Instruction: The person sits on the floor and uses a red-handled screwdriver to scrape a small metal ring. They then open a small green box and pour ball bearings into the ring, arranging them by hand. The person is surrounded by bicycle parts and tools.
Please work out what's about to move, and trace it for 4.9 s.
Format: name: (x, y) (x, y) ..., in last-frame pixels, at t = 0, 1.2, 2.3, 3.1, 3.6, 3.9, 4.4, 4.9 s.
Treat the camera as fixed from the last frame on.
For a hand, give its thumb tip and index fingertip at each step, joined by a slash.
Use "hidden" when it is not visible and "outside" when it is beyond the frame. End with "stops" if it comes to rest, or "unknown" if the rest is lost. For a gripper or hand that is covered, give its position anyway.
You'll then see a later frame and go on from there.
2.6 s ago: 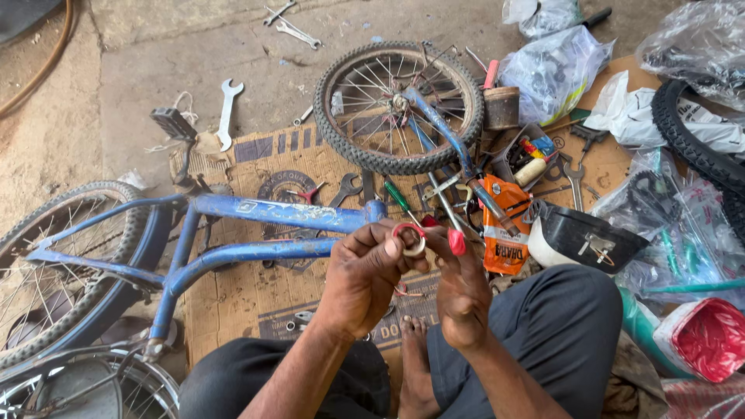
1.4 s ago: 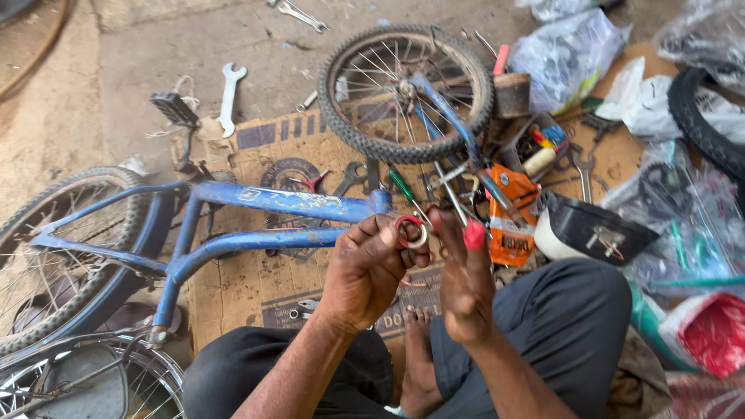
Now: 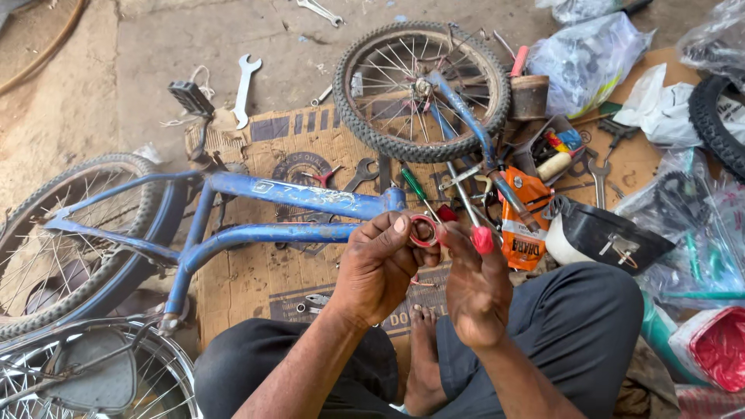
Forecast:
bicycle front wheel with blue fork: (423, 92) (423, 92) (423, 92) (463, 101) (466, 99) (452, 109) stops
orange brake cable packet: (524, 219) (524, 219) (524, 219) (524, 219) (524, 219) (545, 221) stops
left hand: (398, 217)/(419, 227) (420, 238)/(417, 236) (503, 212)/(487, 210) (532, 219)/(514, 217) (537, 224)/(520, 214) (538, 228)/(519, 218) stops
right hand: (487, 301)/(481, 227) (431, 268)/(483, 214) (463, 254)/(470, 239) (540, 255)/(546, 235) (539, 258)/(541, 247) (533, 272)/(533, 256) (526, 269)/(527, 256) (517, 264)/(521, 251)

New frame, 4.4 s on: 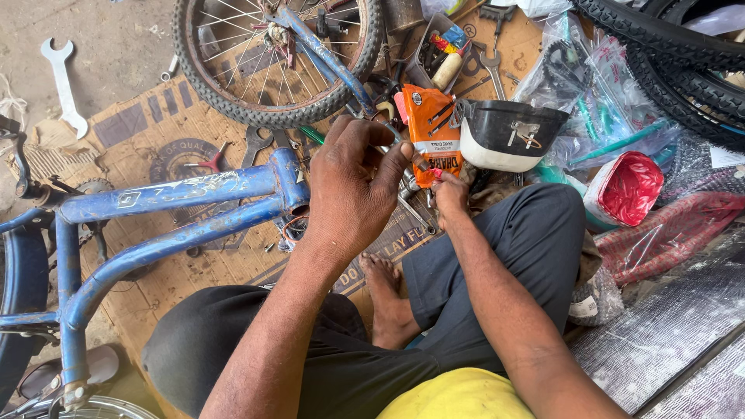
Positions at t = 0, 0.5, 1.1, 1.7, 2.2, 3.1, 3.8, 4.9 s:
bicycle front wheel with blue fork: (277, 37) (277, 37) (277, 37) (277, 37) (277, 37) (272, 53) (276, 67) (279, 64)
left hand: (408, 146)/(388, 144) (408, 148)/(391, 145) (405, 145)/(386, 129) (409, 147)/(391, 136) (381, 128)/(377, 125) (359, 121)/(361, 121) (356, 121)/(363, 120) (367, 126)/(371, 121)
right hand: (435, 186)/(433, 173) (427, 184)/(427, 170) (431, 178)/(441, 161) (427, 170)/(432, 149) (436, 178)/(434, 165) (381, 236)/(380, 195) (401, 229)/(385, 219) (387, 215)/(387, 206)

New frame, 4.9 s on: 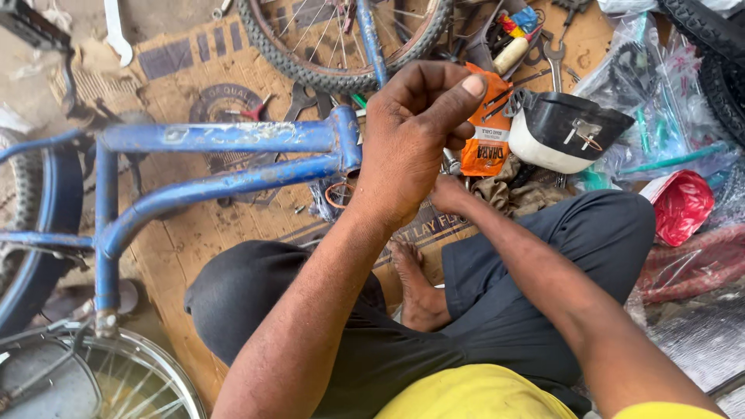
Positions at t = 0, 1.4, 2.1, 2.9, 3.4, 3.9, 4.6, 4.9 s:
bicycle front wheel with blue fork: (347, 14) outside stops
dirty brown rag: (498, 192) (498, 192) (498, 192) (498, 192) (498, 192) (566, 222) (564, 148) (562, 137)
left hand: (472, 86)/(469, 83) (415, 43)/(418, 60) (296, 39)/(318, 56) (319, 68)/(328, 82) (523, 52)/(531, 37) (583, 186)/(556, 179) (584, 110)/(600, 122) (602, 157)/(589, 159)
right hand: (423, 192)/(424, 184) (411, 214)/(399, 185) (646, 209)/(671, 199) (604, 223)/(631, 206) (617, 222)/(644, 205) (571, 194)/(568, 193) (583, 205)/(595, 177) (507, 210)/(508, 206)

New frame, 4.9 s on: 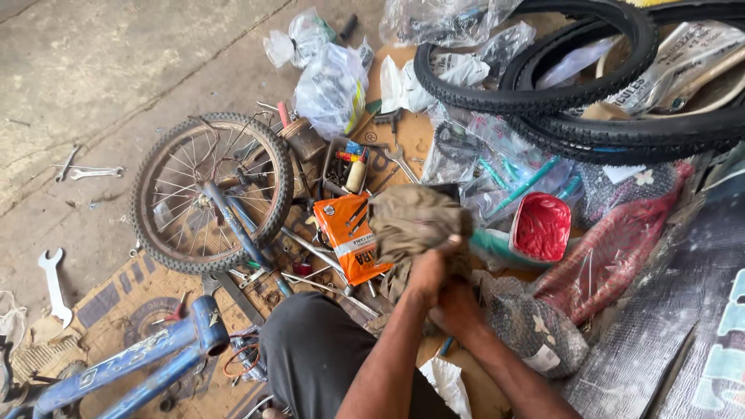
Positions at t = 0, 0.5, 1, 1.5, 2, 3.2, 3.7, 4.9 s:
dirty brown rag: (417, 233) (403, 238) (419, 249) (450, 248) (462, 280) (396, 267) stops
grimy brown jar: (304, 139) (304, 139) (304, 139) (304, 139) (304, 139) (304, 139) (304, 139) (312, 152)
round tan jar lid: (294, 127) (294, 127) (294, 127) (294, 127) (294, 127) (294, 127) (294, 127) (315, 152)
left hand: (450, 235)/(451, 236) (391, 214)/(408, 214) (456, 245)/(451, 263) (459, 221)/(455, 251) (503, 269)/(503, 271) (93, 299)/(82, 291) (198, 298)/(175, 272) unknown
right hand: (427, 303)/(429, 298) (437, 316)/(435, 283) (443, 312)/(439, 297) (490, 280)/(495, 265) (494, 287)/(496, 287) (311, 310)/(296, 287) (306, 186)/(301, 172) (318, 174)/(320, 142)

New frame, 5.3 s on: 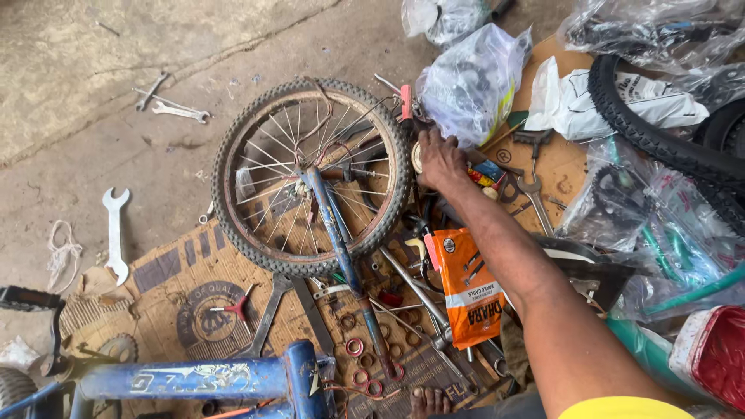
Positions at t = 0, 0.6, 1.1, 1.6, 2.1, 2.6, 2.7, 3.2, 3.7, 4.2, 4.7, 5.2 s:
grimy brown jar: (426, 157) (259, 340) outside (261, 401) outside (267, 374) (271, 386) (278, 407) (323, 379) (342, 392) (383, 377) (406, 370)
round tan jar lid: (423, 156) (334, 210) (320, 371) (334, 310) (330, 353) (337, 293) (340, 301) (335, 337) (377, 370) (458, 306) stops
right hand: (424, 182)/(425, 131) (302, 332)/(299, 215) outside (332, 400)/(291, 349) outside/(270, 403) (308, 376)/(313, 280) (312, 389)/(317, 286) (340, 405)/(301, 376) outside/(335, 379) (440, 325)/(435, 282) (397, 361)/(384, 345) (407, 344)/(390, 329)

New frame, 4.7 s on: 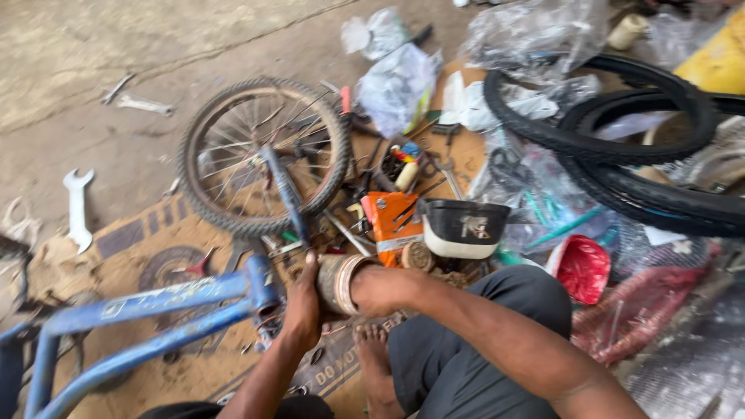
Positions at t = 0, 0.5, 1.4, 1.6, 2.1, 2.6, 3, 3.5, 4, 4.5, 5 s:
grimy brown jar: (341, 285) (360, 283) (364, 287) (360, 278) (367, 257) (410, 302) (393, 304) (393, 304) (393, 304) (393, 304) hidden
small green box: hidden hidden hidden hidden (379, 241) (368, 231) (350, 213) (267, 254) (276, 267) (268, 268) (276, 281)
left hand: (310, 255)/(336, 261) (372, 307)/(339, 249) (380, 313)/(365, 264) (380, 299)/(361, 252) (381, 289)/(367, 259) (404, 320)/(408, 304) (369, 273)/(374, 264) (247, 246)/(282, 247) (237, 249)/(280, 252) (227, 247)/(275, 258) (245, 238)/(294, 260)
right hand: (358, 309)/(346, 300) (366, 298)/(352, 290) (378, 296)/(373, 286) (379, 281)/(369, 277) (394, 261)/(381, 248) (377, 251)/(367, 238) (357, 238)/(351, 222) (280, 288)/(263, 262) (281, 286)/(281, 253) (275, 288)/(266, 268) (290, 288)/(277, 274)

